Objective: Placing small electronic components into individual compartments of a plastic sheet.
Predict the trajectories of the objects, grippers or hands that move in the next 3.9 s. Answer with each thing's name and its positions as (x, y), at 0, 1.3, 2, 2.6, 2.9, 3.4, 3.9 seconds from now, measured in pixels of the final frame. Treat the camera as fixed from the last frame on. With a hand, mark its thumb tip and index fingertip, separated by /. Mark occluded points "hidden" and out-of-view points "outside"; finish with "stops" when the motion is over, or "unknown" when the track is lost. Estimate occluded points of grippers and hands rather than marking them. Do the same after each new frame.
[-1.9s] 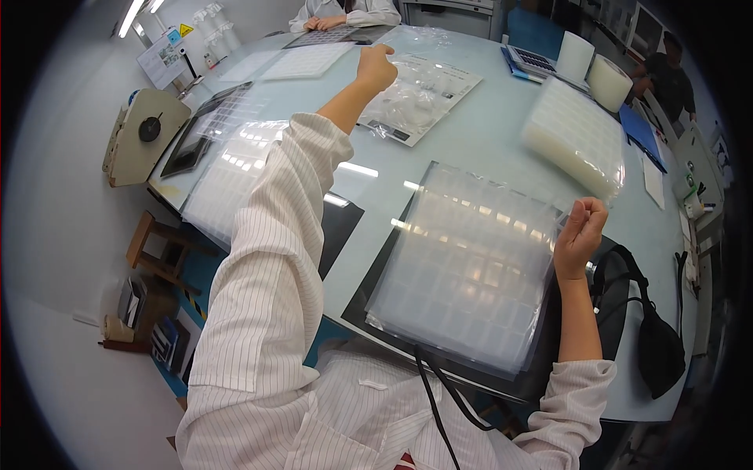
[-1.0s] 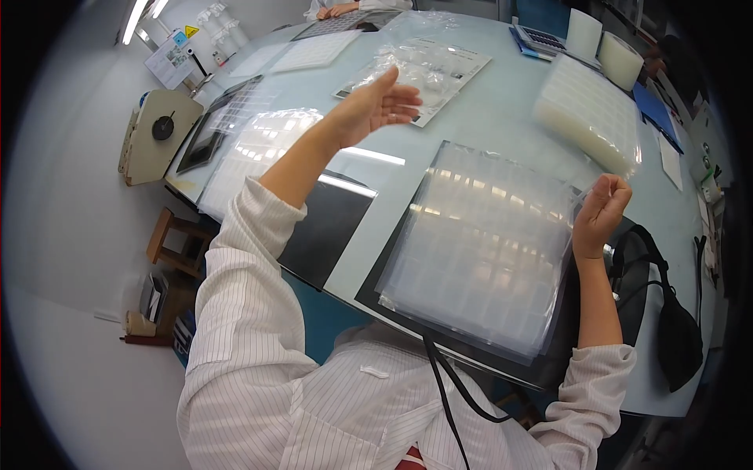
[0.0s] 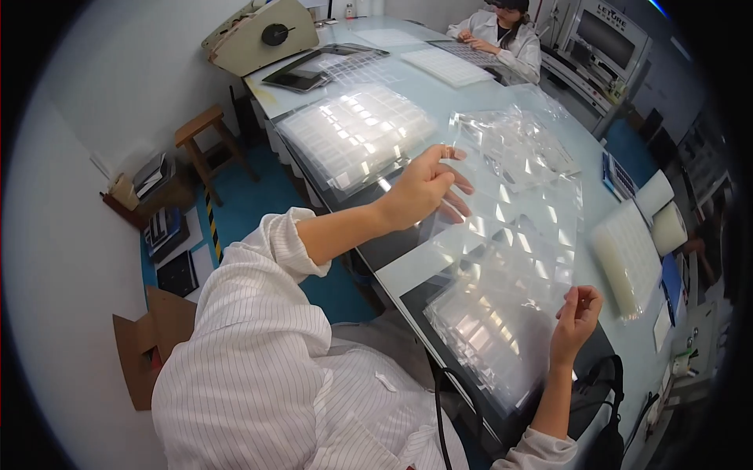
clear gridded plastic sheet: (508, 217) (367, 130) (357, 140) (362, 137) (360, 137) (368, 129) (355, 114)
left hand: (453, 179)/(463, 158) (318, 132)/(314, 128) (329, 177)/(334, 187) (338, 181)/(344, 188) (337, 179)/(343, 181) (320, 133)/(318, 140) (316, 100)/(316, 96)
right hand: (575, 291)/(576, 290) (545, 277)/(545, 268) (541, 277)/(541, 270) (540, 279)/(540, 269) (539, 279)/(538, 270) (534, 279)/(534, 273) (533, 282)/(532, 276)

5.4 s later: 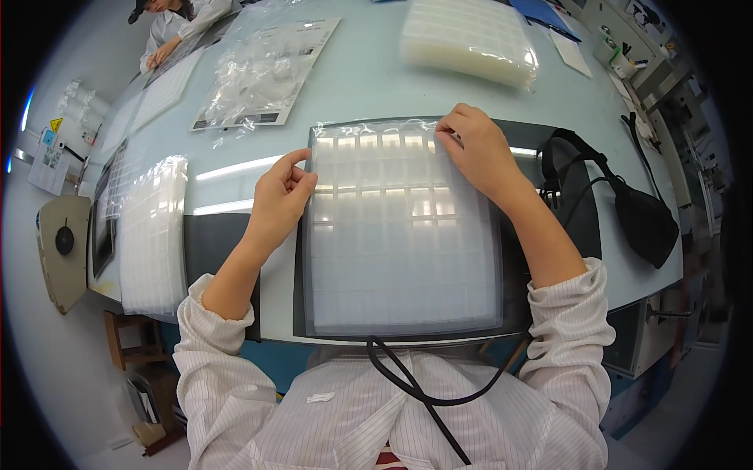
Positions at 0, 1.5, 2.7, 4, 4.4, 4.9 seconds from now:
left hand: (314, 177)/(310, 155) (402, 133)/(414, 125) (364, 109)/(382, 118) (351, 121)/(369, 112) (383, 114)/(386, 119) (346, 110)/(363, 107)
right hand: (443, 133)/(445, 132) (465, 136)/(464, 130) (423, 138)/(421, 127) (400, 136)/(400, 130) (394, 122)/(390, 118) (382, 138)/(380, 132)

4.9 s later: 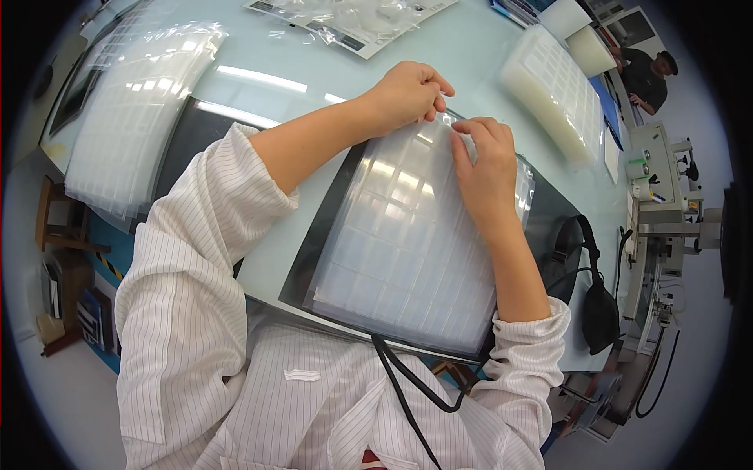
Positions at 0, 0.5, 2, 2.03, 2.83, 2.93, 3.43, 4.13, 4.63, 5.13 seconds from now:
left hand: (439, 89)/(451, 96) (472, 112)/(470, 113) (442, 54)/(431, 70) (441, 56)/(431, 70) (468, 83)/(425, 67) (470, 85)/(425, 69) (454, 69)/(449, 88) (461, 75)/(444, 92) (466, 87)/(452, 105) (451, 92)/(458, 95)
right hand: (457, 137)/(458, 130) (471, 116)/(469, 111) (416, 113)/(420, 107) (416, 113)/(420, 107) (433, 101)/(439, 105) (437, 99)/(438, 102) (414, 133)/(416, 124) (415, 126)/(420, 120) (438, 148)/(440, 142) (430, 147)/(434, 141)

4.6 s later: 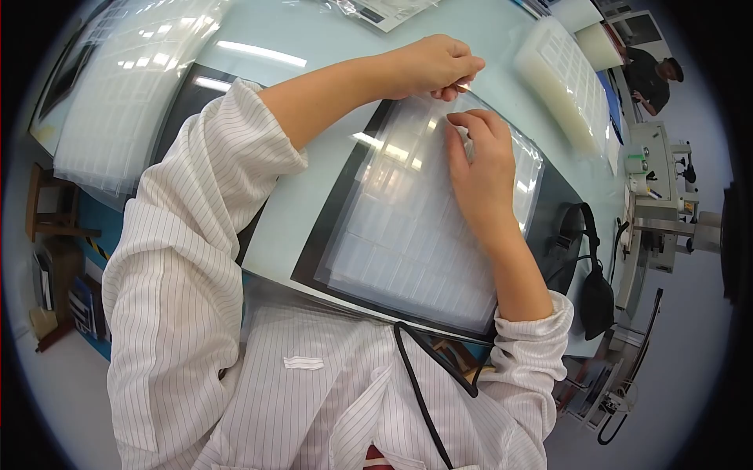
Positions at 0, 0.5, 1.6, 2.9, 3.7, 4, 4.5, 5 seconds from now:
left hand: (487, 69)/(470, 85) (469, 72)/(474, 76) (470, 95)/(479, 100) (468, 115)/(485, 114) (504, 150)/(493, 145) (485, 123)/(487, 124) (489, 137)/(484, 137) (526, 152)/(506, 164)
right hand: (456, 127)/(458, 121) (448, 125)/(452, 120) (467, 139)/(472, 131) (484, 157)/(487, 148) (515, 153)/(512, 148) (499, 163)/(501, 159) (498, 173)/(503, 165) (526, 167)/(526, 162)

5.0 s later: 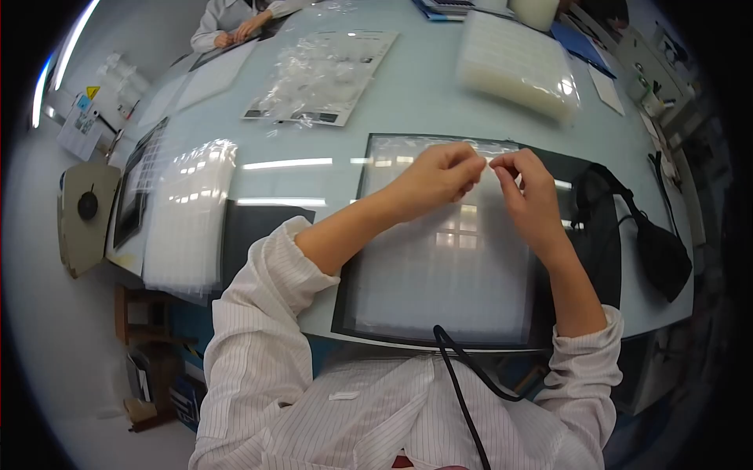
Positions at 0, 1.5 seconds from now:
left hand: (482, 161)/(476, 181) (477, 162)/(485, 167)
right hand: (498, 172)/(497, 167) (493, 192)/(493, 186)

